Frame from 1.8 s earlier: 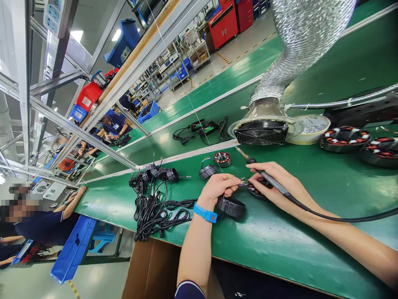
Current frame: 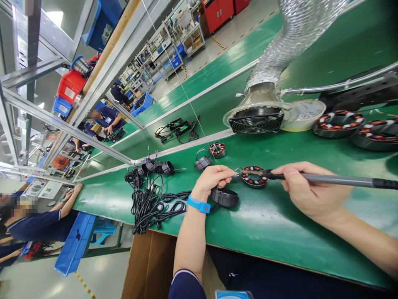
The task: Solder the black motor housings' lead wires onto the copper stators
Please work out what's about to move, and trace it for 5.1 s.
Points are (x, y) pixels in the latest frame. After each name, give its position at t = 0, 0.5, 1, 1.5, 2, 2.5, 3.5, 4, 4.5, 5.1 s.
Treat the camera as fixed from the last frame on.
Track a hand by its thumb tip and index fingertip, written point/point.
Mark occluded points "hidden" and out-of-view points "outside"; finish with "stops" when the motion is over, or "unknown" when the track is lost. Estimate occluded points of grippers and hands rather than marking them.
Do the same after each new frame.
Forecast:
soldering iron: (314, 178) (304, 176) (310, 173) (311, 175) (313, 179) (317, 179) (258, 180) (268, 185) (273, 185) (321, 209)
black motor housing with lead wires: (225, 197) (224, 197) (225, 198) (226, 198) (226, 198) (226, 198) (227, 199) (228, 201) (227, 200) (231, 203)
left hand: (241, 172)/(233, 176) (243, 172)/(232, 177) (245, 172)/(232, 177) (244, 170)/(233, 176) (242, 170)/(232, 176) (242, 171)/(232, 176) (245, 172)/(236, 176) (249, 180)/(236, 180) (247, 174)/(237, 181) (251, 179)/(242, 184)
right hand: (279, 166)/(272, 173) (272, 164)/(268, 173) (276, 161)/(272, 171) (278, 164)/(271, 173) (281, 167)/(272, 175) (283, 166)/(274, 174) (241, 172)/(231, 164) (247, 176)/(238, 170) (250, 178)/(243, 169) (282, 190)/(276, 188)

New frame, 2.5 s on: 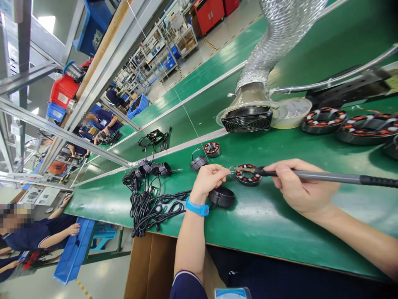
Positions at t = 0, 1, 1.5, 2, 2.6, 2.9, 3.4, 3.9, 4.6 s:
soldering iron: (305, 174) (251, 178) (260, 183) (265, 182) (309, 204) (318, 215) (324, 213) (317, 214) (319, 211)
left hand: (236, 169)/(227, 175) (238, 170)/(231, 175) (242, 178)/(231, 179) (241, 173)/(232, 180) (244, 177)/(237, 183) stops
right hand: (273, 164)/(266, 171) (235, 171)/(225, 163) (240, 174)/(231, 168) (243, 176)/(237, 168) (273, 187)/(267, 185) (282, 198)/(277, 200) (283, 196)/(277, 196) (279, 196)/(272, 198) (282, 195)/(274, 195)

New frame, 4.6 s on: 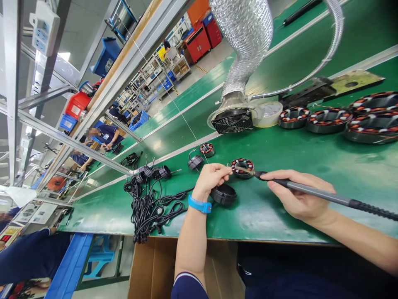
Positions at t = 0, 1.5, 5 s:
soldering iron: (298, 187) (288, 189) (257, 167)
black motor housing with lead wires: (224, 194) (225, 195) (224, 186)
right hand: (267, 177)/(262, 179) (258, 177)/(252, 176) (240, 173)/(231, 162)

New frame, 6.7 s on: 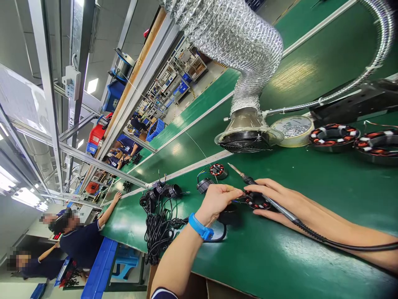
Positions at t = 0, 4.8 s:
soldering iron: (275, 204) (286, 206)
left hand: (250, 190)/(243, 197) (204, 210)/(206, 209)
right hand: (254, 206)/(242, 189) (262, 206)/(255, 188)

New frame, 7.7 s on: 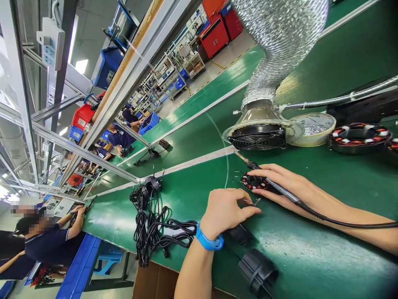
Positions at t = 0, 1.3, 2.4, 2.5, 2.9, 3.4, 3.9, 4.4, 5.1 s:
soldering iron: hidden (266, 189) (266, 192) (265, 193) (288, 184) (296, 191) (295, 189) (300, 190) (290, 198)
black motor housing with lead wires: (241, 234) (232, 214) (232, 219) (232, 219) (228, 213) (231, 214) stops
left hand: (261, 211)/(252, 207) (236, 183)/(232, 185) (241, 189)/(236, 193) (240, 188)/(235, 193) (233, 181)/(230, 187) (237, 184)/(233, 188) stops

